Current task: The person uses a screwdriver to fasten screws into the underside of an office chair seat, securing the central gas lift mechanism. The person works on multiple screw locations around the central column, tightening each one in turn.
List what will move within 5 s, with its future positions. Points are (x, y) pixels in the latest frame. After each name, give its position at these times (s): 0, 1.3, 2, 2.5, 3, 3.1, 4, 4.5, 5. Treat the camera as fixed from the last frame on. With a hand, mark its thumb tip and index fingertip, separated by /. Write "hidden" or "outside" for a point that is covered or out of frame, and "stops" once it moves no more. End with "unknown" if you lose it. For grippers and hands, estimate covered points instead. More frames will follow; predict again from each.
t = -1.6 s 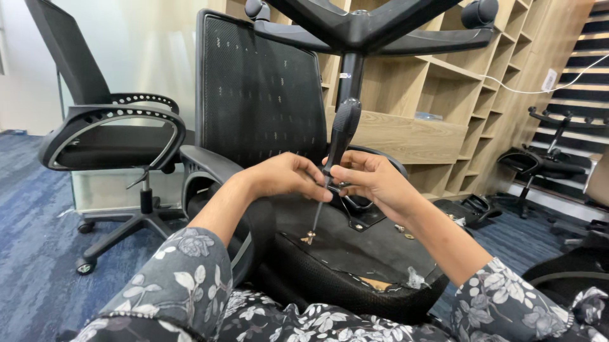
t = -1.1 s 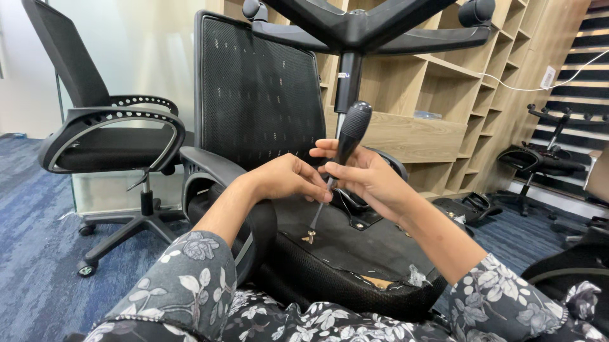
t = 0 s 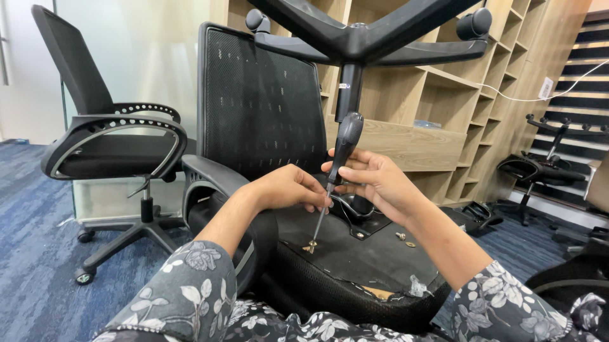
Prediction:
left hand: (327, 203)/(329, 205) (329, 205)/(321, 204) (331, 204)/(324, 201) (332, 202)/(329, 203) (330, 204)/(328, 202) (331, 202)/(331, 205) (329, 214)/(326, 207) (305, 248)/(306, 231) (309, 253)/(310, 238)
right hand: (343, 169)/(330, 153) (332, 170)/(334, 163) (342, 169)/(338, 162) (342, 171)/(331, 159) (339, 172)/(326, 164) (340, 172)/(326, 160) (331, 173)/(334, 165) (323, 183)/(321, 171) (335, 175)/(322, 165)

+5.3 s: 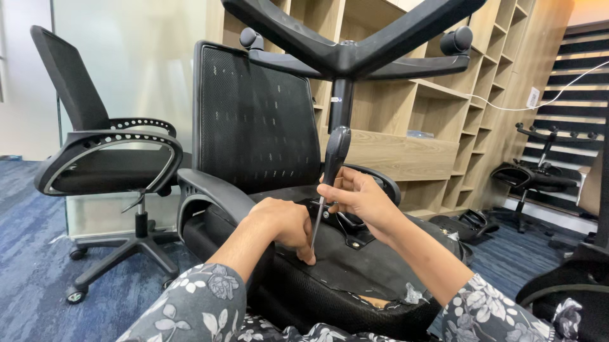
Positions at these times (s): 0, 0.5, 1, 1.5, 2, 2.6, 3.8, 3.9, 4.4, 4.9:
right hand: (321, 188)/(320, 186) (319, 194)/(320, 185) (327, 189)/(317, 169) (326, 188)/(323, 172) (332, 178)/(325, 172) (331, 181)/(326, 167) (334, 173)/(332, 154) (336, 172)/(333, 153) (336, 178)/(337, 159) (335, 178)/(340, 157)

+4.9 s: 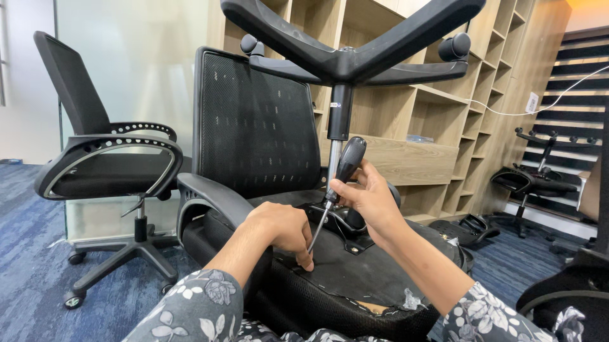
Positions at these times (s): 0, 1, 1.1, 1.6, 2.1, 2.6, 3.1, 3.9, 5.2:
right hand: (334, 183)/(339, 162) (336, 178)/(339, 156) (337, 177)/(341, 150) (333, 177)/(338, 153) (329, 181)/(333, 162) (330, 178)/(335, 159) (334, 176)/(346, 159) (335, 178)/(346, 154) (342, 173)/(347, 154)

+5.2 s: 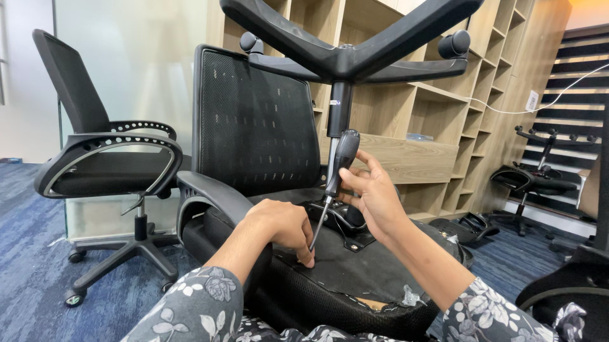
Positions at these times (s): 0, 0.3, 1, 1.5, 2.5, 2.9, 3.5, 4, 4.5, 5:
black-handled screwdriver: (333, 186) (332, 186) (331, 185) (334, 186) (339, 191) (337, 188) (334, 190) (338, 199) (347, 186) (342, 187)
left hand: (306, 270)/(306, 256) (305, 269)/(304, 258) (305, 270)/(305, 258) (306, 270)/(305, 255) (303, 269)/(305, 256) (305, 269)/(304, 259) (302, 264)/(302, 254) (309, 264)/(295, 258) (315, 267)/(295, 262) (311, 266)/(310, 254)
right hand: (343, 170)/(348, 152) (341, 168)/(346, 153) (344, 167)/(344, 153) (345, 169)/(347, 151) (345, 166)/(356, 152) (355, 163)/(363, 142) (351, 173)/(365, 143) (323, 199)/(335, 180) (337, 186)/(343, 176) (329, 191)/(336, 181)

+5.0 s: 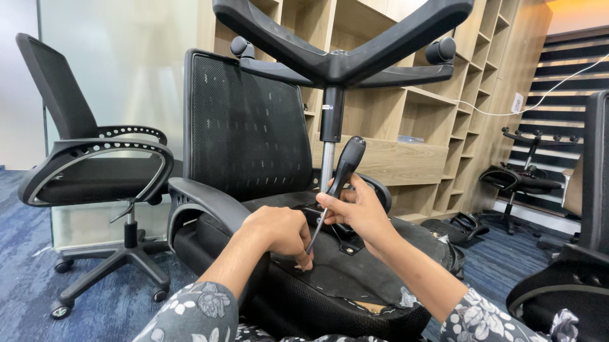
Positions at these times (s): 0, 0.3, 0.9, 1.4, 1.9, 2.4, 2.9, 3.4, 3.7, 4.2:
right hand: (321, 196)/(328, 186) (322, 195)/(328, 185) (328, 191)/(331, 186) (333, 196)/(329, 188) (334, 196)/(330, 190) (331, 195)/(330, 191) stops

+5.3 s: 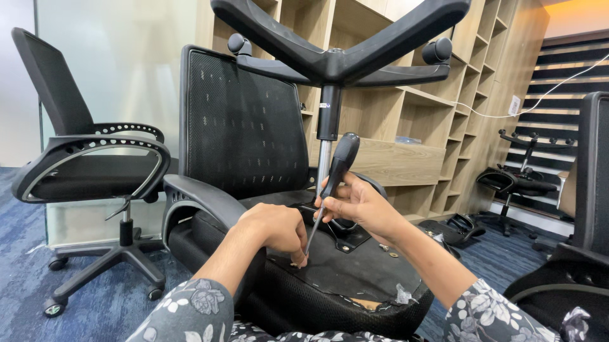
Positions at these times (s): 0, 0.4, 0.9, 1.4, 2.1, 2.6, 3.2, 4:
right hand: (325, 199)/(322, 184) (320, 205)/(327, 199) (325, 203)/(324, 196) (331, 191)/(327, 179) (321, 194)/(326, 194) (331, 190)/(318, 186) (330, 193)/(318, 187) (325, 194)/(311, 186)

